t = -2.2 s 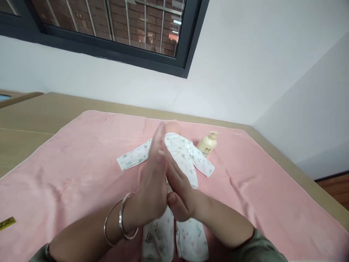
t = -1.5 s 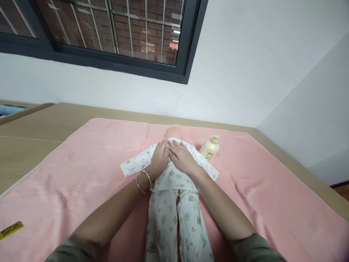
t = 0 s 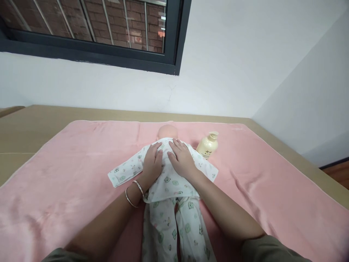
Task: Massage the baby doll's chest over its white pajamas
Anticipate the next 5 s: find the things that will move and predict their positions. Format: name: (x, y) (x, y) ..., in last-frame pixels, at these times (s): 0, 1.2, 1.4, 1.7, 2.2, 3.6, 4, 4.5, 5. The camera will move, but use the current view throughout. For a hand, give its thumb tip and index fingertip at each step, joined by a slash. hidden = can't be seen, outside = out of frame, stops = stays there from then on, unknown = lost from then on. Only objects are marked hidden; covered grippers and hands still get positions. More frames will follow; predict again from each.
left hand: (161, 149)/(163, 143) (157, 146)/(160, 141) (164, 150)/(163, 143) (163, 150)/(161, 142) (166, 156)/(163, 147) (167, 152)/(165, 147) stops
right hand: (168, 151)/(168, 142) (171, 149)/(173, 140) (172, 148)/(177, 138) (171, 154)/(174, 145) (173, 151)/(175, 141) (170, 151)/(175, 145) (174, 147)/(174, 141) (173, 146)/(175, 139) (174, 148)/(176, 148)

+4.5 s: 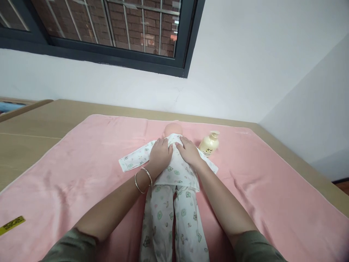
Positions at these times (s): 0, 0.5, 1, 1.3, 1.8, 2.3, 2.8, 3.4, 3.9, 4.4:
left hand: (171, 145)/(170, 141) (171, 145)/(168, 140) (172, 144)/(169, 142) (176, 149)/(174, 144) (173, 146)/(171, 142) (171, 143)/(170, 143) (166, 142)/(168, 138) (165, 142)/(167, 138) (166, 143)/(168, 139) (185, 127)/(200, 129)
right hand: (177, 142)/(179, 136) (178, 144)/(179, 144) (178, 147)/(181, 144) (180, 142)/(181, 139) (178, 143)/(179, 140) (177, 146)/(177, 146) (177, 143)/(179, 134) (171, 147)/(170, 139) (176, 147)/(174, 136) (219, 133)/(215, 124)

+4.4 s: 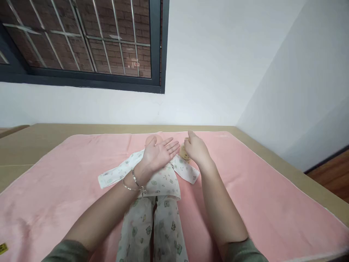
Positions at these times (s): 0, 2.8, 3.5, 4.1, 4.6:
right hand: (188, 138)/(186, 130) (111, 228)/(125, 160) (133, 174)/(137, 143) (149, 157)/(148, 149) (152, 155)/(151, 149)

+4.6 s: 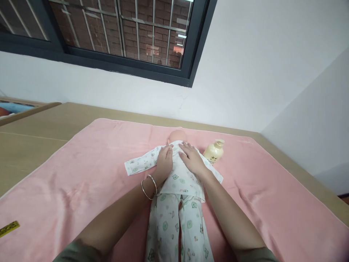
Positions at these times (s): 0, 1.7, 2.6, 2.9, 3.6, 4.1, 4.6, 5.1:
left hand: (170, 148)/(176, 147) (179, 157)/(177, 150) (175, 152)/(172, 145) (176, 154)/(174, 146) (177, 157)/(174, 148) (173, 150)/(173, 148) (174, 153)/(174, 150) (174, 153)/(172, 146)
right hand: (179, 153)/(177, 145) (183, 152)/(185, 146) (182, 156)/(179, 152) (181, 152)/(183, 145) (183, 152)/(182, 146) (178, 159)/(177, 151) (180, 156)/(180, 149) (179, 151)/(182, 144)

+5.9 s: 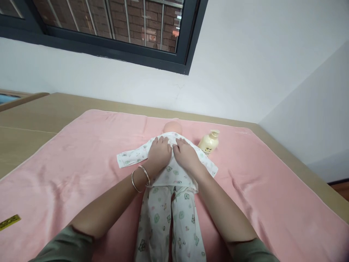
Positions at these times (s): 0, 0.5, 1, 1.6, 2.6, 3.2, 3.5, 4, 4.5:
left hand: (169, 144)/(168, 139) (166, 141)/(167, 141) (168, 142)/(167, 143) (163, 140)/(164, 143) (172, 137)/(174, 133) (195, 124)/(206, 127) (190, 129)/(199, 122) (141, 122)/(184, 115) (170, 178)/(203, 141)
right hand: (175, 144)/(174, 140) (172, 147)/(171, 139) (175, 145)/(174, 140) (178, 141)/(178, 130) (178, 141)/(176, 129) (213, 134)/(212, 127) (174, 153)/(178, 128) (141, 218)/(168, 157) (168, 203)/(208, 148)

